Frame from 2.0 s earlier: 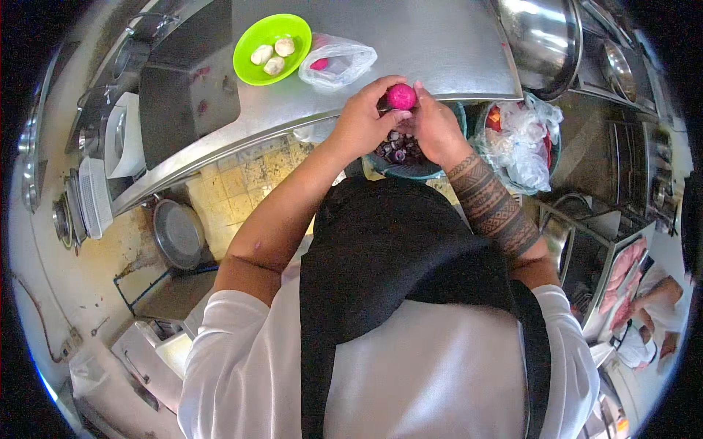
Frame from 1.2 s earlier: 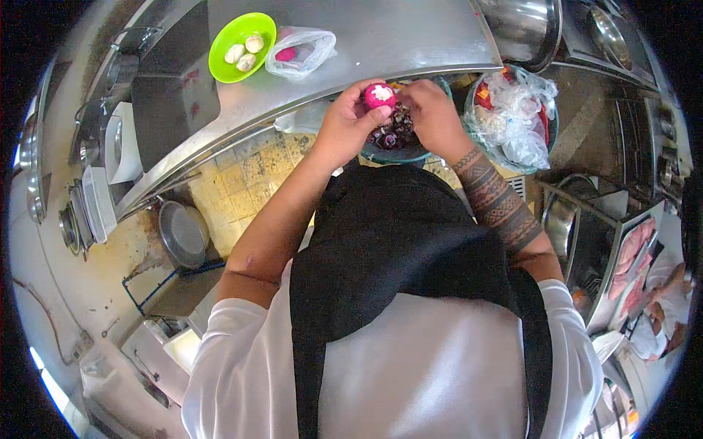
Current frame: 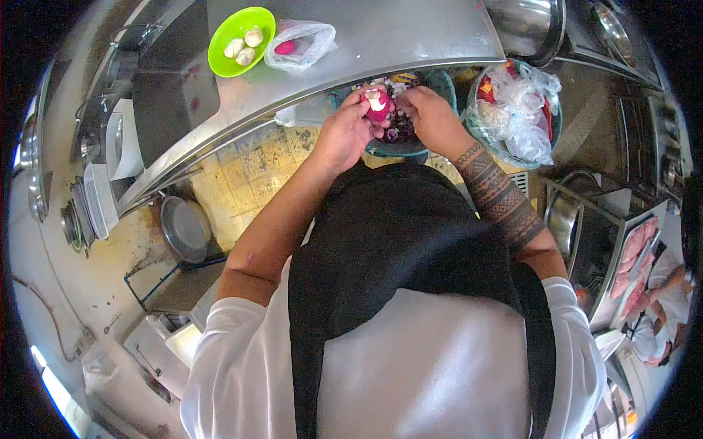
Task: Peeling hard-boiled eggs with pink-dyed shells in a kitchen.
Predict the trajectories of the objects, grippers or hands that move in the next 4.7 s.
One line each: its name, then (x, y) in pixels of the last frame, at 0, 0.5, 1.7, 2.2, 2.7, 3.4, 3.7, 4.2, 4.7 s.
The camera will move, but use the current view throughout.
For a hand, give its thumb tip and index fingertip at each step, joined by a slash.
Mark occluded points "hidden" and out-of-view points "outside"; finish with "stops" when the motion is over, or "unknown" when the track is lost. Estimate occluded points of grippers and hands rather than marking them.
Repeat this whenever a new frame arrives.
pink-dyed hard-boiled egg: (377, 104) (373, 105) (369, 103) (368, 96) (373, 99) (372, 100) (360, 96) (364, 93) (374, 95)
left hand: (361, 97)/(380, 88) (365, 93)/(380, 84) (355, 87)/(376, 88) (348, 84)/(368, 79) (368, 99)/(375, 85) (363, 97)/(375, 83) (365, 103)/(367, 76) (373, 110)/(368, 77) (379, 108)/(381, 79)
right hand: (404, 106)/(404, 98) (380, 92)/(379, 84) (375, 117)/(374, 99) (393, 113)/(395, 104) (388, 97)/(388, 88) (392, 98)/(390, 89) (386, 98)/(382, 92) (392, 94)/(396, 81) (393, 87)/(391, 85)

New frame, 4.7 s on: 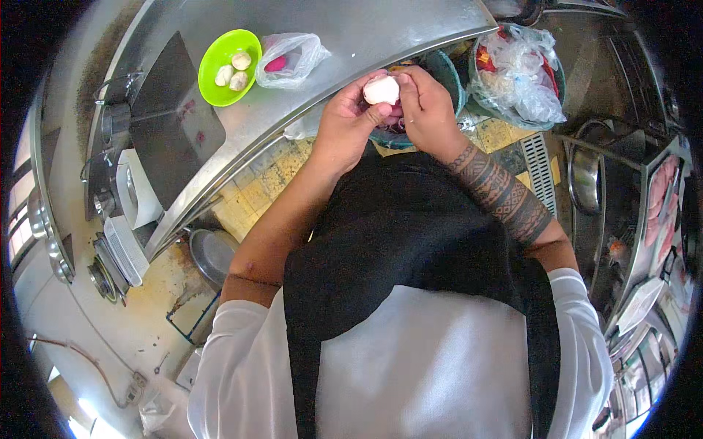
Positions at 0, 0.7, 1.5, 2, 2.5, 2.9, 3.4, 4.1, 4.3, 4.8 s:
pink-dyed hard-boiled egg: (381, 91) (370, 84) (382, 90) (371, 81) (364, 80) (370, 82) (364, 81) (376, 94) (367, 94) (367, 102)
left hand: (390, 104)/(383, 73) (382, 95)/(376, 68) (385, 105)/(388, 71) (378, 92)/(373, 72) (364, 83)/(367, 72) (362, 83)/(371, 75) (358, 84)/(364, 66) (381, 106)/(379, 75) (380, 105)/(372, 77) (379, 116)/(374, 85)
right hand: (399, 79)/(395, 78) (402, 72)/(400, 70) (399, 71)/(394, 70) (392, 97)/(385, 81) (385, 98)/(388, 89) (388, 101)/(384, 86) (401, 97)/(400, 86) (399, 84)/(398, 83) (396, 90)/(396, 86) (384, 90)/(388, 85)

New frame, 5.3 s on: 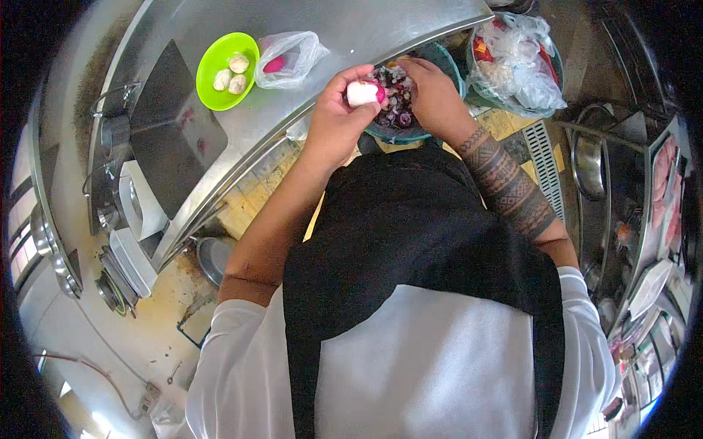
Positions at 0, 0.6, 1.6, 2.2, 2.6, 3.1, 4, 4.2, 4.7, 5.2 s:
pink-dyed hard-boiled egg: (365, 93) (375, 91) (373, 105) (363, 98) (364, 97) (340, 105) (216, 89) (220, 94) stops
pink-dyed hard-boiled egg: (274, 64) (274, 64) (274, 64) (274, 64) (274, 64) (274, 64) (274, 64) (272, 64) (291, 59) (331, 18)
clear plastic bag: (289, 59) (289, 59) (289, 59) (289, 59) (289, 59) (289, 59) (276, 62) (272, 52) (284, 51) (301, 47)
left hand: (378, 103)/(370, 71) (389, 100)/(380, 68) (356, 82)/(374, 82) (336, 79)/(360, 76) (338, 73)/(369, 78) (318, 83)/(366, 99) (224, 85)/(214, 79) (248, 96)/(240, 91) (293, 83)/(286, 68) (294, 79)/(286, 67)
right hand: (400, 74)/(399, 63) (400, 85)/(391, 73) (394, 79)/(385, 71) (375, 97)/(367, 79) (382, 78)/(370, 75) (409, 50)/(395, 46) (302, 71)/(296, 65) (280, 66)/(278, 57) (290, 63)/(285, 51) (333, 4)/(322, 10)

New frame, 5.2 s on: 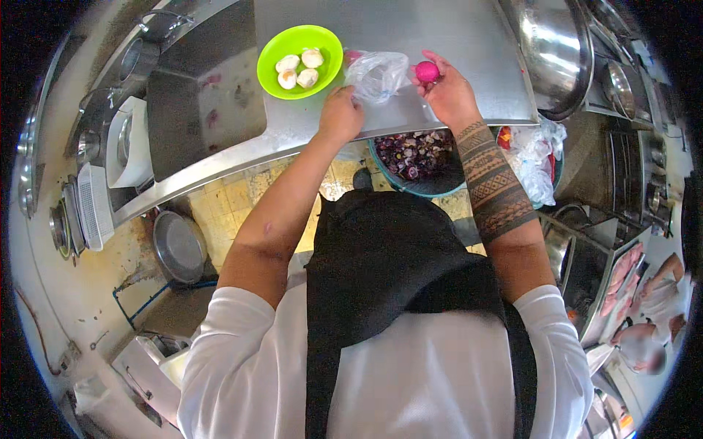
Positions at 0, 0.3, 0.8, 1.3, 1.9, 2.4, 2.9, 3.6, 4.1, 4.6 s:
pink-dyed hard-boiled egg: (426, 71) (441, 81) (420, 127) (440, 135) (459, 163) (457, 170) (440, 149) (440, 157) (446, 156) (451, 156)
left hand: (356, 103)/(352, 88) (356, 111)/(347, 88) (425, 139)/(427, 112) (444, 142)/(436, 120) (467, 156)/(461, 151) (443, 145)/(445, 135) (425, 120)/(442, 134) (422, 125)/(444, 147) (428, 120)/(444, 139) (434, 115)/(454, 144)
right hand: (433, 60)/(418, 58) (459, 69)/(432, 75) (423, 117)/(417, 108) (471, 139)/(464, 119) (463, 180)/(470, 168) (461, 169)/(460, 149) (468, 152)/(464, 143) (454, 156)/(452, 143) (455, 155)/(455, 144) (474, 145)/(467, 141)

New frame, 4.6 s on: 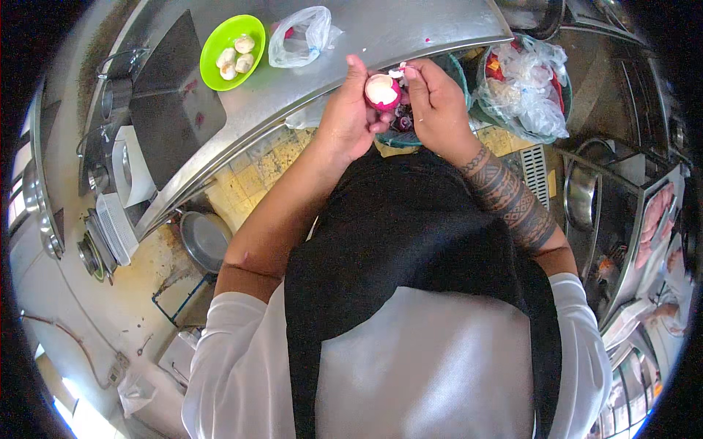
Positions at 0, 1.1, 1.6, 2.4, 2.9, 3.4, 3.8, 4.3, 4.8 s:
pink-dyed hard-boiled egg: (382, 92) (380, 87) (375, 80) (373, 94) (371, 77) (371, 84) (371, 89) (380, 85) (370, 86)
left hand: (349, 54)/(390, 79) (356, 61)/(389, 76) (381, 83)/(382, 69) (358, 78)/(387, 78) (362, 80)/(367, 60) (360, 89)/(369, 66) (376, 97)/(365, 72) (369, 88)/(372, 66) (364, 86)/(379, 68)
right hand: (407, 72)/(403, 71) (397, 76)/(398, 75) (407, 73)/(406, 76) (389, 114)/(386, 94) (388, 85)/(394, 69) (411, 73)/(411, 63) (391, 81)/(391, 71) (397, 72)/(394, 68) (414, 75)/(413, 67)

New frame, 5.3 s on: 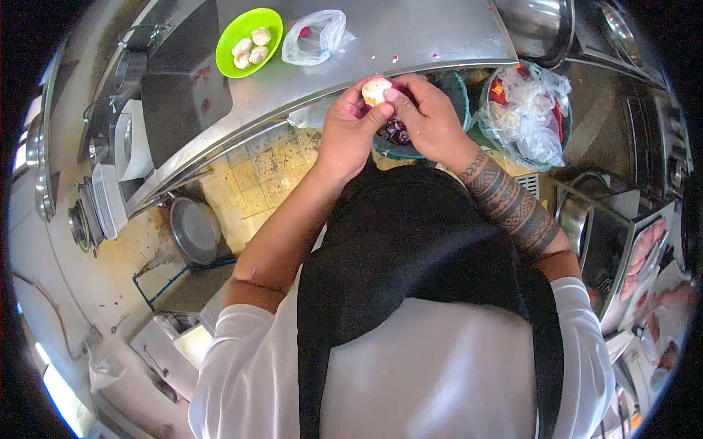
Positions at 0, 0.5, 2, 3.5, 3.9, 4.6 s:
pink-dyed hard-boiled egg: (377, 91) (371, 100) (372, 93) (390, 105) (386, 99) (325, 93)
left hand: (388, 104)/(384, 80) (368, 107)/(363, 83) (375, 108)/(375, 74) (400, 115)/(391, 85) (394, 105)/(387, 82) (313, 72)/(342, 83)
right hand: (391, 93)/(392, 87) (393, 90)/(393, 92) (416, 98)/(420, 84) (413, 92)/(407, 85) (406, 88)/(396, 81) (376, 59)/(358, 73)

